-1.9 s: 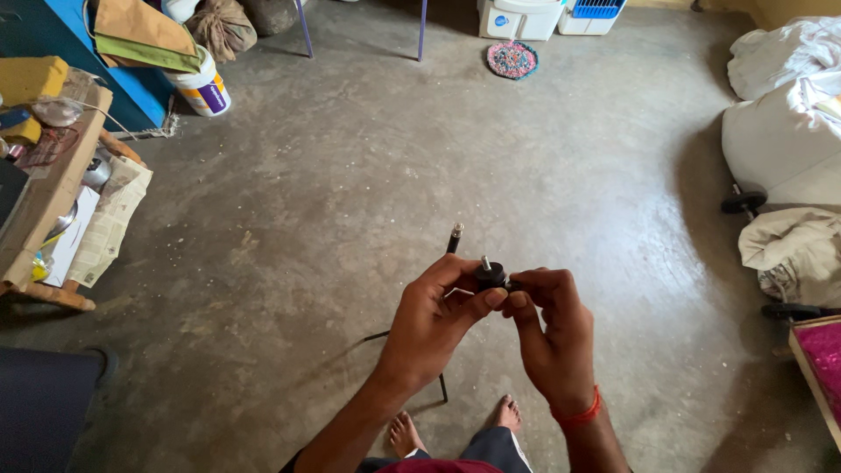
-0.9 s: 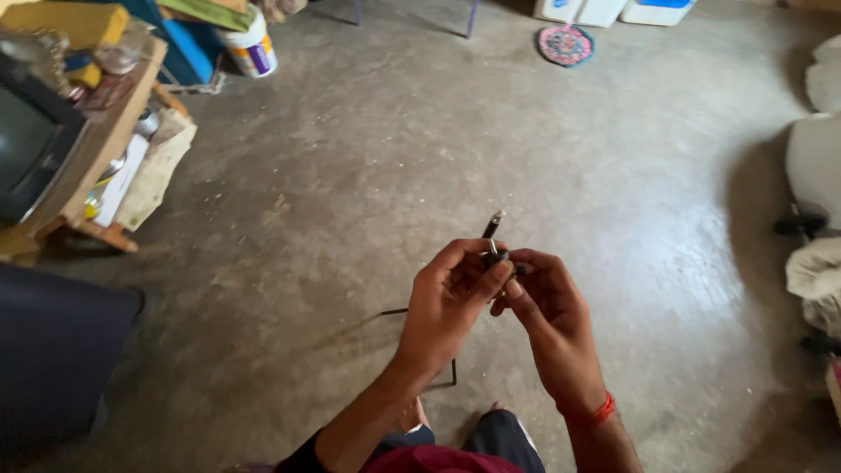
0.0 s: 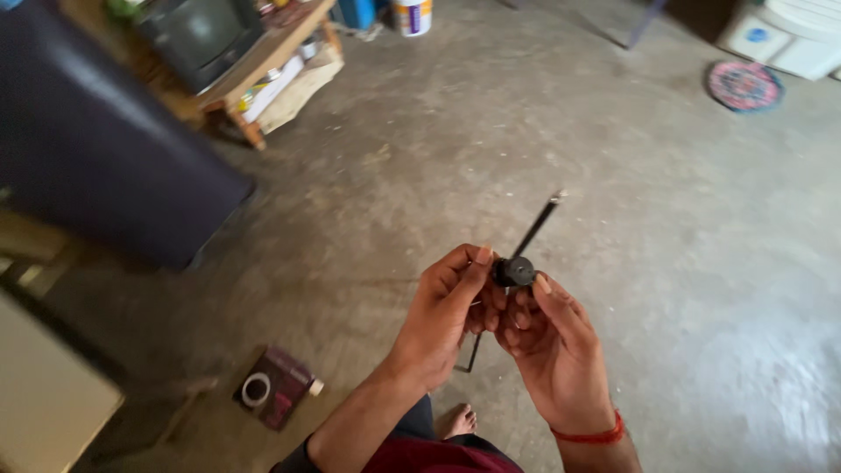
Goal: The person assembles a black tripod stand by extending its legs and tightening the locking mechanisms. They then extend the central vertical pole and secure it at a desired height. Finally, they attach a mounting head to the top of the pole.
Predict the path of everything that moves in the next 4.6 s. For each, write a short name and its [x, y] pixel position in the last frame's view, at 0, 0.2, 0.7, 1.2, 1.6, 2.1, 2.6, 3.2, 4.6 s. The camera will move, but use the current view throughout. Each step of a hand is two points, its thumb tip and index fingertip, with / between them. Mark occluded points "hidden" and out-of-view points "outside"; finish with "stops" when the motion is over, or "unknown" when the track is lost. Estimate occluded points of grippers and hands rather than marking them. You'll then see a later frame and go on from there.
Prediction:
small black ball-head mount: [516, 272] [468, 261] [398, 231] [336, 128] [318, 46] outside outside [354, 15] [293, 374]
left hand: [483, 252]/[498, 278] [439, 260]/[454, 269] [371, 224]/[375, 242] [313, 117]/[311, 141] [291, 34]/[294, 43] outside outside outside/[365, 1] [296, 366]/[297, 376]
right hand: [545, 277]/[532, 303] [501, 266]/[487, 298] [428, 245]/[403, 244] [355, 131]/[339, 116] [331, 62]/[330, 50] outside outside [344, 24]/[366, 33] [284, 374]/[285, 379]

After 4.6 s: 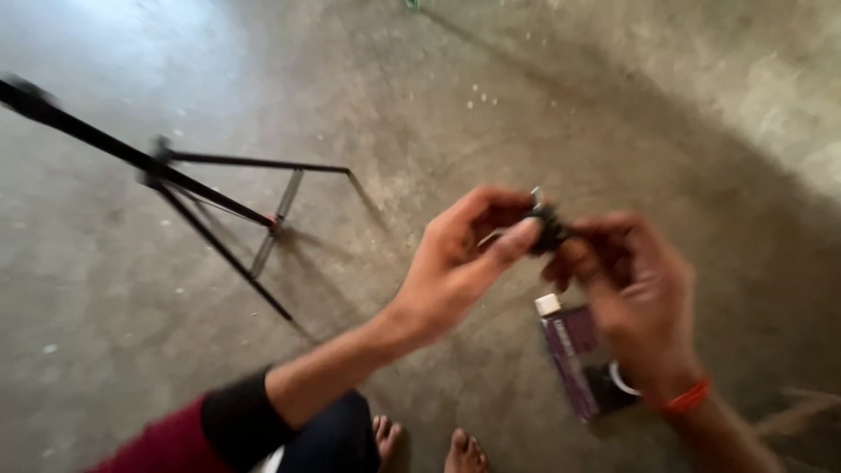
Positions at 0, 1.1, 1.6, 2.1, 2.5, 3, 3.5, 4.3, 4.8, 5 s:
small black ball-head mount: [544, 227] [545, 250] [568, 280] [582, 300] [575, 291] [602, 253] [602, 250] [592, 253] [591, 246] [591, 246]
left hand: [522, 232]/[535, 208] [544, 255]/[548, 224] [564, 285]/[569, 262] [578, 308]/[584, 280] [563, 298]/[570, 252] [565, 267]/[570, 225] [520, 258]/[523, 230] [509, 264]/[514, 239] stops
right hand: [573, 250]/[575, 233] [577, 287]/[592, 254] [602, 352]/[627, 322] [598, 315]/[615, 297] [562, 297]/[570, 269] [589, 252]/[595, 240] [593, 252]/[602, 241] [588, 257]/[592, 243] [595, 264]/[603, 247] [595, 267]/[599, 247]

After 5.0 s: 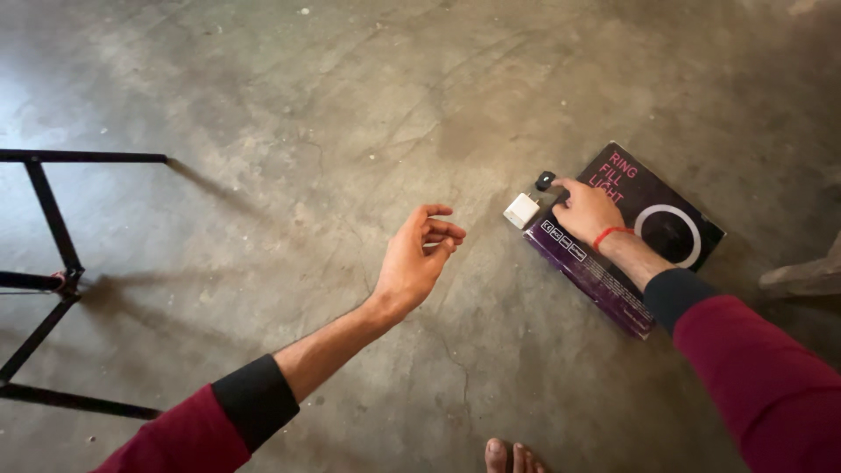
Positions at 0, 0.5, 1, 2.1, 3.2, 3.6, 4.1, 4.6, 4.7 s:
left hand: [448, 241]/[449, 213] [454, 244]/[458, 217] [467, 291]/[493, 248] outside outside outside outside outside outside
right hand: [559, 206]/[554, 182] [553, 215]/[558, 187] [545, 224]/[546, 204] [28, 325]/outside outside outside outside [56, 320]/[37, 243] outside

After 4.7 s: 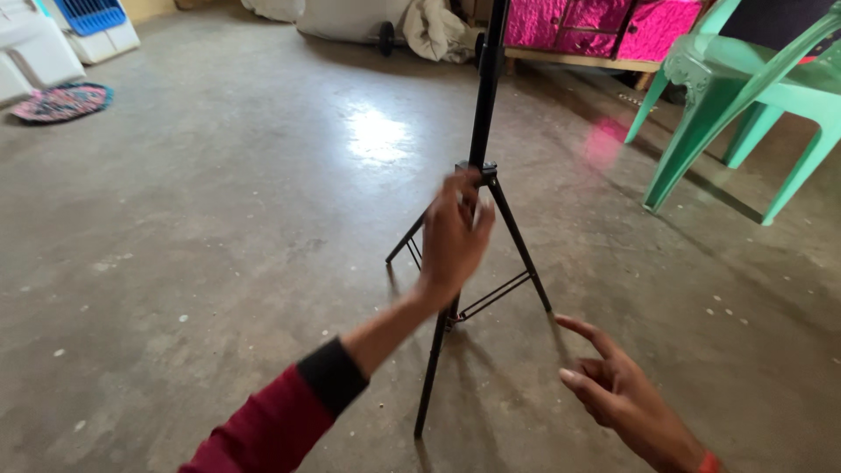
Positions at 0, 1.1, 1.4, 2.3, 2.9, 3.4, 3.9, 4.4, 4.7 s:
black tripod stand: [478, 173] [517, 232] [520, 230] [516, 230] [518, 228] stops
left hand: [488, 203]/[476, 173] [531, 195]/[533, 184] [532, 196]/[546, 187] [534, 204]/[534, 189] [532, 204]/[530, 198] stops
right hand: [557, 371]/[559, 323] [543, 222]/[539, 229] [543, 229]/[543, 258] [532, 225]/[531, 251] [531, 240]/[537, 223] [539, 224]/[535, 257] [533, 245]/[541, 233] [544, 222]/[539, 258] [537, 247]/[540, 234]

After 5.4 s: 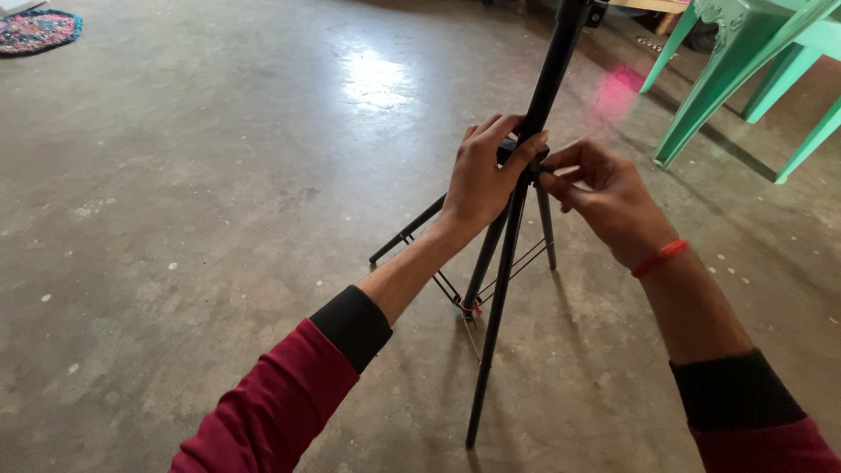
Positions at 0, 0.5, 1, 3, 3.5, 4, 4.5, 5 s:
black tripod stand: [524, 163] [523, 161] [525, 156] [532, 205] stops
left hand: [543, 140]/[536, 129] [542, 139]/[535, 128] [543, 150]/[534, 135] [548, 204]/[541, 194] [549, 203]/[542, 191] [549, 204]/[546, 193] stops
right hand: [543, 181]/[542, 170] [544, 177]/[547, 159] [536, 108]/[541, 99] unknown

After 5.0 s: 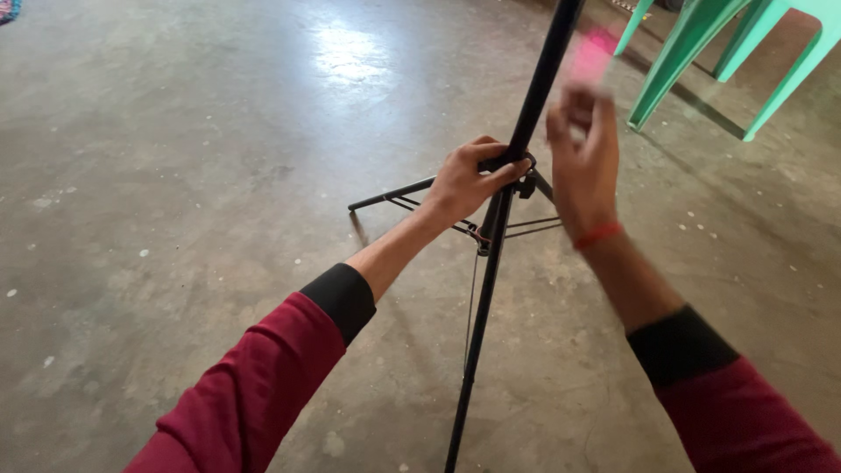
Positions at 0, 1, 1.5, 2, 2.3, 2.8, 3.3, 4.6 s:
black tripod stand: [510, 171] [511, 172] [511, 173] [512, 171] [513, 171] [509, 166] [507, 135] [501, 138]
left hand: [526, 167]/[524, 157] [529, 170]/[521, 156] [528, 168]/[520, 155] [525, 167]/[519, 156] [525, 165]/[522, 154] [528, 142]/[528, 124] [530, 100]/[522, 74] [521, 107]/[509, 86]
right hand: [552, 108]/[566, 91] [535, 181]/[530, 203] [522, 193]/[532, 183] [533, 172]/[526, 200] [531, 178]/[531, 175] [539, 193]/[530, 195] [522, 245]/[523, 241] [535, 228]/[539, 218]

